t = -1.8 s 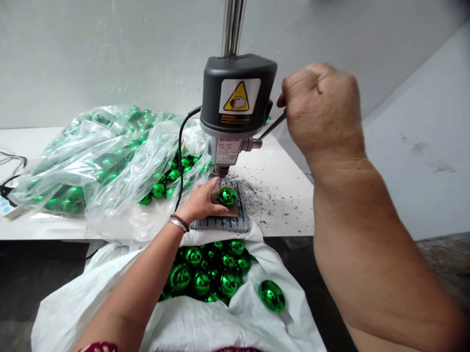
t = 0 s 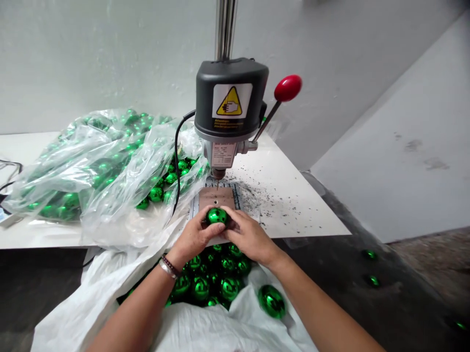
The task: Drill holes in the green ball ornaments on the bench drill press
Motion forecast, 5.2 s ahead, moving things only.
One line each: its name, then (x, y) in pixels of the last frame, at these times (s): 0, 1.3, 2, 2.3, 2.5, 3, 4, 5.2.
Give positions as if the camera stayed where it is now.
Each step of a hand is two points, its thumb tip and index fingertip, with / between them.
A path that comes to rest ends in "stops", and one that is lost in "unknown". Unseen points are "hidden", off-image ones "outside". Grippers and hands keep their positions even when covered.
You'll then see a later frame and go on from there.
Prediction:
green ball ornament: (216, 217) hidden (216, 196) (216, 195) (216, 196) (216, 196) (217, 197) (205, 223)
drill press lever with red knob: (275, 108) (275, 108) (275, 108) (275, 108) (275, 108) (273, 119) (264, 158) (265, 135)
right hand: (222, 229)/(216, 206) (293, 272)/(288, 267) (300, 286)/(294, 278) (343, 165)/(332, 158) (388, 32)/(345, 56) (277, 82)/(272, 106) (271, 157)/(272, 163) (280, 90)/(280, 109)

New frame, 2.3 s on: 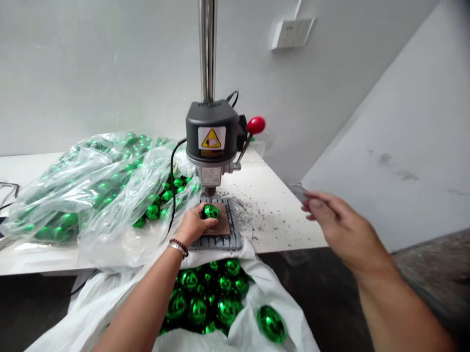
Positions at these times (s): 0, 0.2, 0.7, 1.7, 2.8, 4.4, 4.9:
green ball ornament: (210, 212) (210, 213) (210, 214) (211, 215) (199, 240) hidden hidden
green ball ornament: (271, 324) (271, 324) (271, 324) (271, 324) (271, 324) (271, 324) (240, 163)
drill press lever with red knob: (249, 140) (249, 140) (250, 150) (244, 181) (244, 163) (249, 138) (249, 138)
white woven sack: (195, 318) (195, 318) (195, 318) (195, 318) (195, 318) outside (178, 349)
left hand: (216, 221)/(211, 207) (216, 222)/(213, 210) (217, 222)/(213, 208) (216, 223)/(211, 207) (205, 257)/(206, 234) outside unknown
right hand: (309, 185)/(303, 178) (309, 103)/(295, 108) (249, 124)/(249, 140) (249, 180)/(251, 185) (249, 133)/(255, 142) (270, 147)/(265, 144) (240, 162)/(244, 159)

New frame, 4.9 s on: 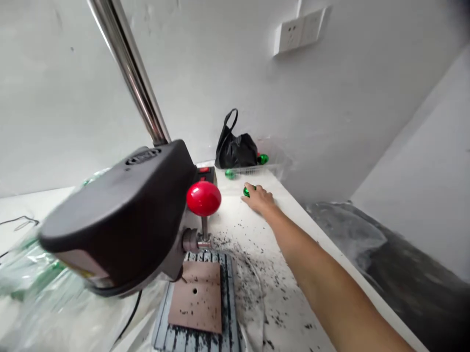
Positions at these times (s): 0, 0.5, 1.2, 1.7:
green ball ornament: (248, 192) (229, 351) hidden hidden
right hand: (243, 194)/(250, 189) outside/(217, 334) outside outside

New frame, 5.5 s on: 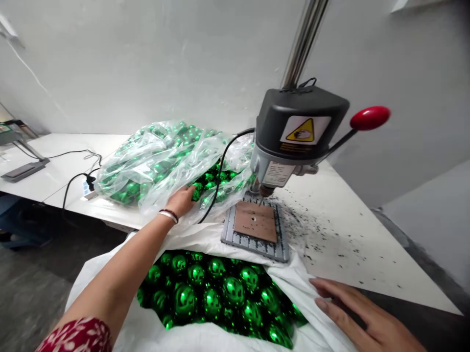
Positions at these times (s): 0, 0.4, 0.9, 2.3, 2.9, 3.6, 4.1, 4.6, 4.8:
green ball ornament: (195, 193) (241, 216) (245, 214) (252, 210) (255, 213) stops
drill press lever with red knob: (349, 136) (349, 136) (349, 136) (349, 136) (349, 136) (341, 144) (339, 176) (333, 186) (328, 190)
left hand: (194, 201)/(196, 189) (242, 214)/(243, 212) (249, 211)/(252, 207) (258, 221)/(257, 202) (262, 222)/(257, 204) stops
right hand: (316, 301)/(309, 284) (299, 276)/(287, 265) (301, 272)/(287, 263) (261, 219)/(259, 207) (279, 216)/(274, 207) (351, 105)/(346, 130) (354, 165)/(360, 177) (346, 188)/(345, 196) (332, 202)/(332, 209)

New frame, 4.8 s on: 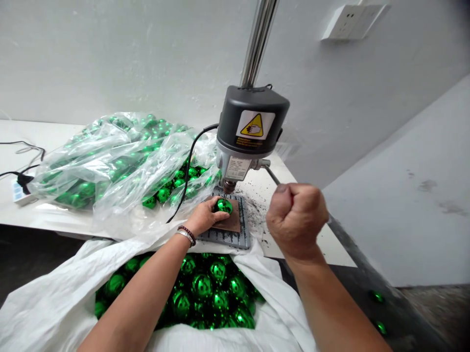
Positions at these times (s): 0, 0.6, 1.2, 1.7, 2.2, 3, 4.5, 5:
green ball ornament: (224, 206) (217, 218) (206, 263) stops
green ball ornament: hidden hidden (165, 192) (168, 184) (206, 204) (218, 203) (221, 207) (221, 207)
drill press lever with red knob: (277, 182) (288, 157) (290, 157) (289, 158) (289, 158) (291, 159) (281, 178) (284, 168)
left hand: (228, 215)/(224, 200) (222, 230)/(220, 214) (163, 197)/(167, 188) (175, 191)/(176, 182) (212, 202)/(211, 194) (225, 209)/(219, 196) (226, 216)/(221, 203) (227, 217)/(223, 204)
right hand: (278, 192)/(279, 198) (307, 128)/(299, 140) (305, 132)/(297, 141) (307, 131)/(296, 141) (304, 130)/(302, 144) (310, 132)/(316, 142) (285, 181)/(287, 188) (291, 163)/(292, 168)

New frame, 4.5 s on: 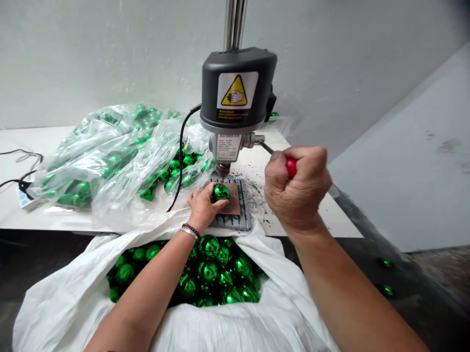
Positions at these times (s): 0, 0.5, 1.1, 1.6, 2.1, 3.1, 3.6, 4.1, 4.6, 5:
green ball ornament: (220, 193) (220, 192) (237, 270) stops
green ball ornament: hidden hidden hidden (156, 190) (204, 189) (222, 192) (221, 191) (221, 193) (214, 200) hidden
drill press lever with red knob: (273, 153) (276, 141) (279, 127) (277, 128) (278, 128) (281, 136) (276, 147) (268, 164) (279, 125) (278, 126)
left hand: (225, 201)/(219, 188) (226, 201)/(221, 189) (174, 192)/(182, 188) (160, 196)/(156, 186) (206, 187)/(206, 182) (226, 197)/(220, 182) (227, 198)/(220, 184) (227, 198)/(224, 189) (219, 210)/(219, 193) (174, 192)/(178, 187)
right hand: (277, 155)/(279, 162) (281, 133)/(283, 139) (290, 91)/(289, 102) (289, 95)/(289, 104) (285, 90)/(294, 101) (285, 116)/(291, 124) (280, 145)/(283, 147) (268, 174)/(272, 173) (291, 86)/(295, 100) (291, 88)/(293, 102)

